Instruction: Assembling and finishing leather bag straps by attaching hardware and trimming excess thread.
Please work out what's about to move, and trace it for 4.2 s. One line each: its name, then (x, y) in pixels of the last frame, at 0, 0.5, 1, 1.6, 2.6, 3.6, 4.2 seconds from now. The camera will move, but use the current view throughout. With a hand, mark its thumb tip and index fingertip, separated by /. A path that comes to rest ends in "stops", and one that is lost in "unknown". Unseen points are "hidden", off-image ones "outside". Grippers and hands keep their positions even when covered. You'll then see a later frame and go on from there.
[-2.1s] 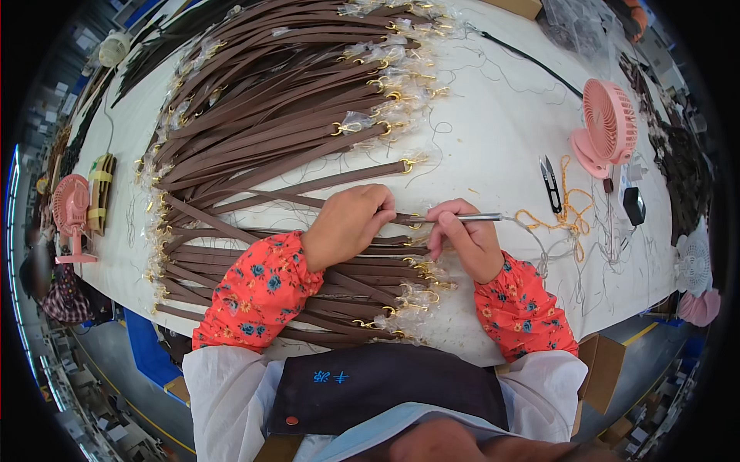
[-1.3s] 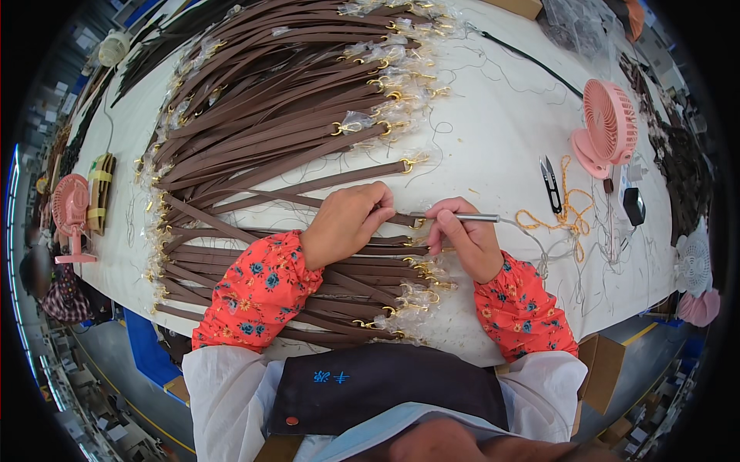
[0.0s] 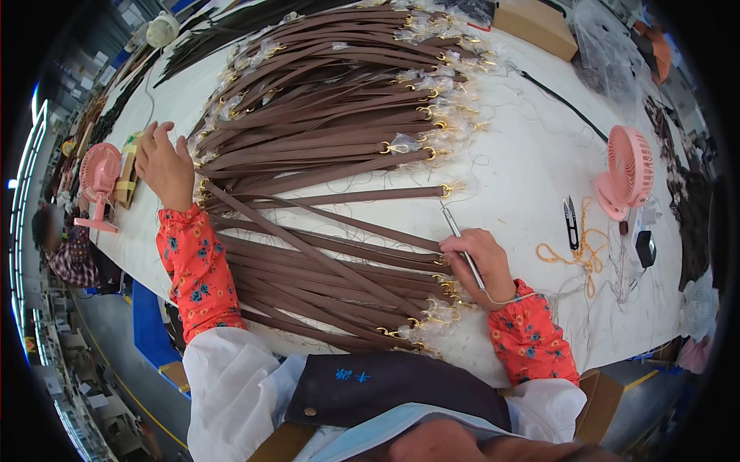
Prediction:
silver corded thread-burning pen: (462, 246) (487, 238) (485, 234) (504, 227) (522, 220) (534, 206) (460, 194)
loose pile of brown straps with gold clasps: (318, 144) (318, 144) (309, 142) (319, 227) (339, 205) (327, 190) hidden
left hand: (171, 131)/(162, 123) (386, 227)/(391, 216) (361, 177)/(356, 133) (345, 235)/(352, 207) (354, 198)/(359, 183) (404, 185)/(413, 153) (470, 164)/(477, 192)
right hand: (456, 254)/(450, 246) (475, 241)/(464, 233) (473, 237)/(463, 229) (494, 221)/(487, 209) (518, 207)/(511, 197) (543, 213)/(519, 196) (440, 214)/(456, 214)

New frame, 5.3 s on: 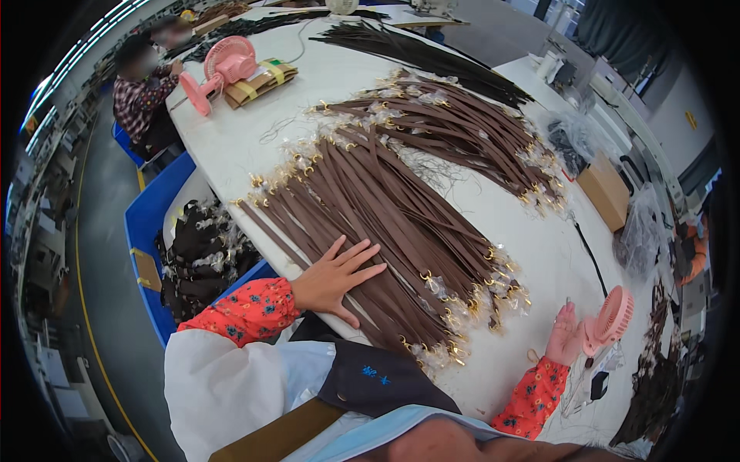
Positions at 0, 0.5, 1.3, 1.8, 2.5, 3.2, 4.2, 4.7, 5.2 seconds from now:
bundle of brown straps with gold clasps: (353, 277) (360, 249) (356, 253) (358, 251) (356, 263) (428, 215) (408, 260) (399, 280) (396, 284)
loose pile of brown straps with gold clasps: (405, 219) (405, 219) (405, 219) (405, 219) (393, 215) (437, 179) (432, 184) stops
left hand: (353, 326)/(383, 264) (398, 297)/(409, 242) (402, 306)/(414, 258) (401, 312)/(419, 272) (346, 286)/(359, 234) (409, 225)/(423, 184) (370, 247)/(399, 231) (359, 251)/(375, 245) (351, 268)/(382, 247)
right hand: (581, 322)/(573, 308) (581, 399)/(564, 407) (518, 385)/(497, 379) (485, 379)/(465, 359) (413, 343)/(417, 291) (457, 252)/(464, 213) (437, 289)/(438, 268) (427, 294)/(436, 273) (432, 214)/(432, 211)

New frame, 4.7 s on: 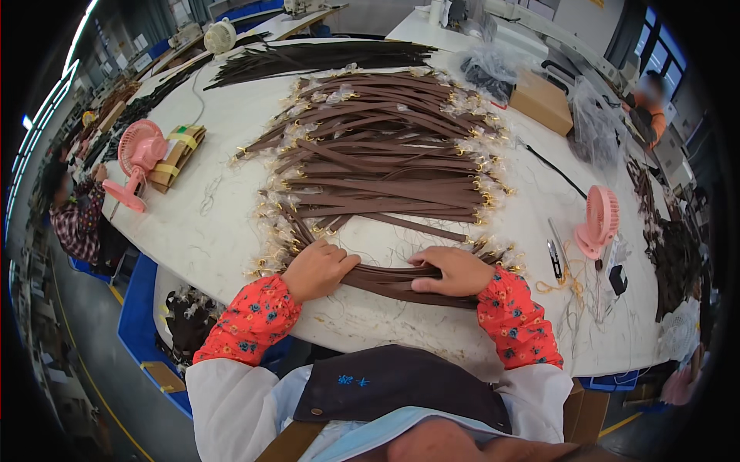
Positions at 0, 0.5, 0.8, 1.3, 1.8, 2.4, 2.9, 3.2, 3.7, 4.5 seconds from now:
bundle of brown straps with gold clasps: (387, 281) (386, 286) (387, 287) (366, 271) (362, 265) (370, 232) (424, 142) (409, 163) (415, 156) (383, 161)
left hand: (338, 273)/(350, 260) (339, 291)/(356, 259) (340, 294)/(359, 260) (341, 286)/(358, 259) (349, 318)/(352, 301) (308, 229)/(338, 179) (446, 98)/(445, 52) (442, 119)/(453, 67) (444, 101)/(462, 43) (401, 114)/(429, 73)
right hand: (419, 281)/(417, 258) (389, 204)/(387, 201) (403, 195)/(404, 196) (373, 297)/(376, 257) (383, 279)/(383, 253) (401, 260)/(385, 218) (398, 145)/(412, 87) (386, 121)/(395, 94) (393, 89)/outside outside

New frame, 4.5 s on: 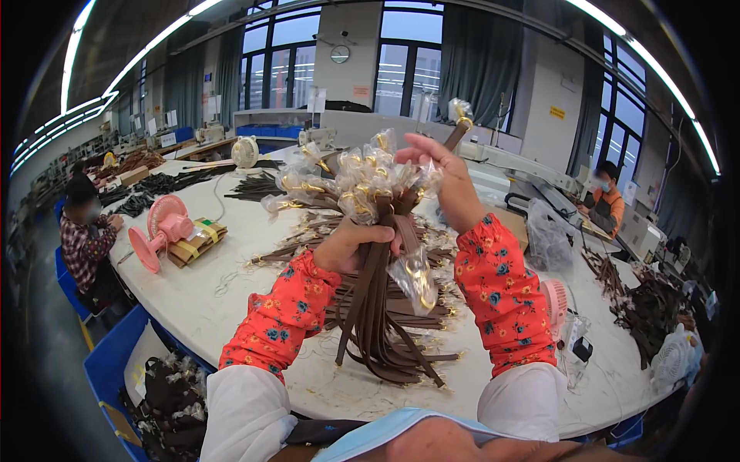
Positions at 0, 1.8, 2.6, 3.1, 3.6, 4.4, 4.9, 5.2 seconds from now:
bundle of brown straps with gold clasps: (376, 266) (384, 294) (376, 255) (456, 238) (475, 228) (463, 231) (466, 213) (500, 211)
left hand: (388, 237)/(405, 215) (421, 253)/(417, 197) (398, 206)/(393, 185) (406, 202)/(406, 176) (340, 291)/(343, 282) (327, 276)/(330, 265) (370, 271)/(397, 270) (398, 325)/(415, 341)
right hand: (425, 152)/(418, 131) (354, 234)/(326, 182) (408, 207)/(425, 146) (450, 166)/(446, 165) (477, 140)/(477, 144) (467, 139)/(467, 143) (500, 99)/(500, 105) (541, 96)/(539, 105)

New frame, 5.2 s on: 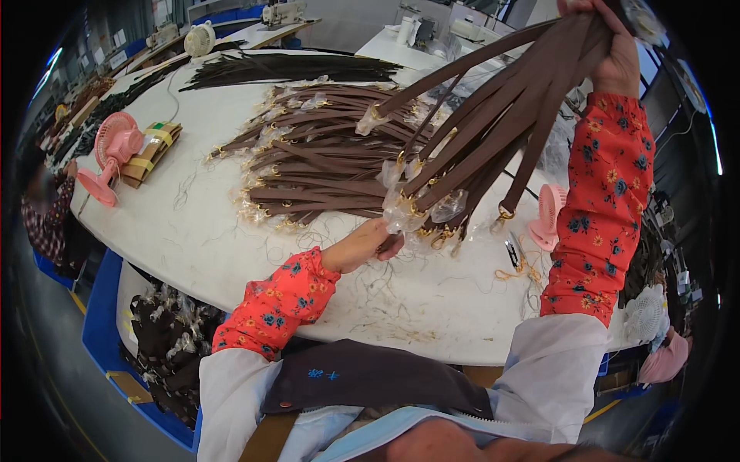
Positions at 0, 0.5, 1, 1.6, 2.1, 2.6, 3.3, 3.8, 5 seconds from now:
bundle of brown straps with gold clasps: (526, 98) (571, 118) (574, 122) (523, 120) (511, 122) (500, 137) (499, 147) (500, 162) (500, 186)
left hand: (390, 217)/(409, 236) (354, 216)/(346, 226) (319, 203)/(320, 190) (448, 162)/(470, 138) (391, 100)/(405, 112) (382, 111)/(389, 139) (227, 47)/(257, 63) (357, 147)/(365, 143) (413, 123)/(417, 139)
right hand: outside/(597, 6) (641, 36)/(641, 40) (633, 40)/(633, 46) (578, 31)/(570, 25) (558, 46)/(548, 39) (539, 58)/(527, 45) (532, 77)/(520, 71) (540, 90)/(523, 68) (534, 109)/(512, 86)

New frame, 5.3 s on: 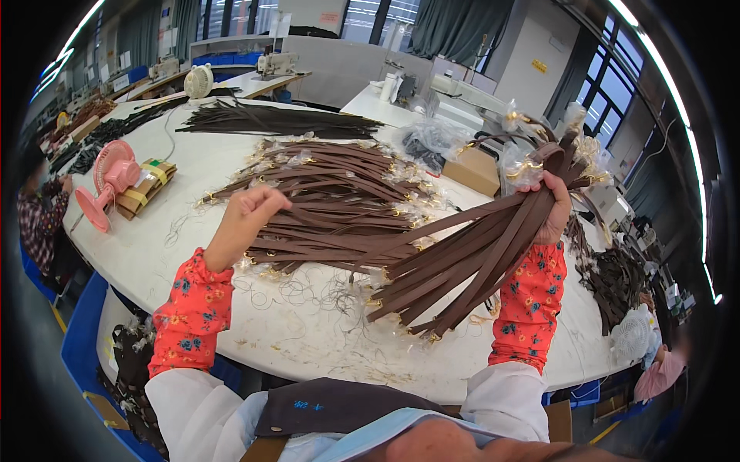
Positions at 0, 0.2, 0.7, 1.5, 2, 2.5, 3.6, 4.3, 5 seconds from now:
bundle of brown straps with gold clasps: (503, 231) (501, 232) (479, 221) (476, 223) (499, 179) (485, 185) (454, 209) (455, 202) (367, 183)
left hand: (283, 199)/(288, 205) (290, 246)/(294, 235) (429, 219)/(433, 205) (343, 158)/(346, 164) (363, 234)/(371, 198) (383, 245)/(375, 216) (397, 200)/(399, 206) (391, 112)/(406, 117) (396, 131)/(396, 130)
right hand: (546, 172)/(541, 164) (542, 171)/(537, 152) (504, 158)/(494, 159) (505, 150)/(496, 152) (539, 99)/(529, 100) (535, 107)/(524, 104) (498, 129)/(491, 117) (490, 131)/(485, 125) (403, 124)/(406, 112)

